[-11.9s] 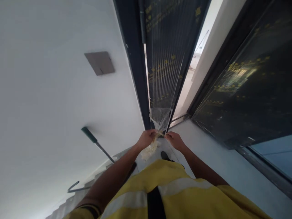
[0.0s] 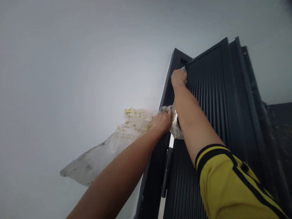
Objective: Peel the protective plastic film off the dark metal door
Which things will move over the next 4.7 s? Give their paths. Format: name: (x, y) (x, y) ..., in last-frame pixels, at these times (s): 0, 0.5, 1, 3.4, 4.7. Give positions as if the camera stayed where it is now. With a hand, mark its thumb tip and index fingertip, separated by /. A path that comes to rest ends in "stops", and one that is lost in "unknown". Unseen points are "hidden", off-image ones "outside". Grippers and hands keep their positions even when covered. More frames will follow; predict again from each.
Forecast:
clear plastic film with yellow print: (144, 125) (144, 124) (143, 124) (146, 137) (148, 135)
left hand: (168, 116)/(169, 116) (169, 116)/(169, 115) (168, 116)/(168, 113) (173, 138)/(176, 136) (168, 131)/(170, 131)

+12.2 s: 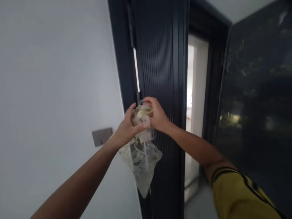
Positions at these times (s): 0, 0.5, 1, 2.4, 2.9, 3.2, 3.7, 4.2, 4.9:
clear plastic film with yellow print: (142, 131) (142, 175) (165, 163) (161, 164) (162, 167) (160, 169) (185, 153) (198, 155) (192, 163)
small thin black tool: hidden hidden hidden hidden hidden (186, 123) (188, 128) (208, 146) (192, 143)
left hand: (145, 123)/(134, 105) (136, 158)/(132, 149) unknown
right hand: (142, 119)/(143, 101) (152, 183)/(151, 172) (168, 173)/(165, 161) (186, 122)/(184, 122) (186, 122)/(185, 125) (187, 124)/(185, 122) (190, 129)/(192, 131) (213, 148)/(216, 148) (191, 143)/(188, 141)

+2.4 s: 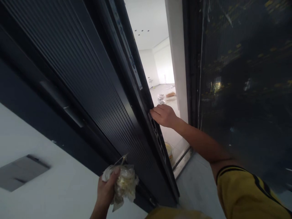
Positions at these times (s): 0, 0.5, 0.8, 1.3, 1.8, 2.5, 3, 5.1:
clear plastic film with yellow print: (122, 182) (122, 188) (122, 190) (152, 159) (173, 152) (165, 166) (158, 163) (182, 187)
small thin black tool: hidden hidden (153, 114) (157, 121) (184, 138) (167, 136) (162, 139) hidden
left hand: (119, 167)/(118, 172) (118, 172)/(118, 177) (118, 173)/(118, 178) (155, 156)/(149, 145) (178, 154)/(174, 140) (168, 162)/(165, 153) (162, 157)/(159, 153) (187, 188)/(186, 176)
right hand: (152, 113)/(150, 114) (152, 113)/(153, 116) (155, 115)/(151, 112) (161, 120)/(162, 124) (191, 139)/(194, 140) (166, 136)/(163, 133) (163, 138)/(162, 140) unknown

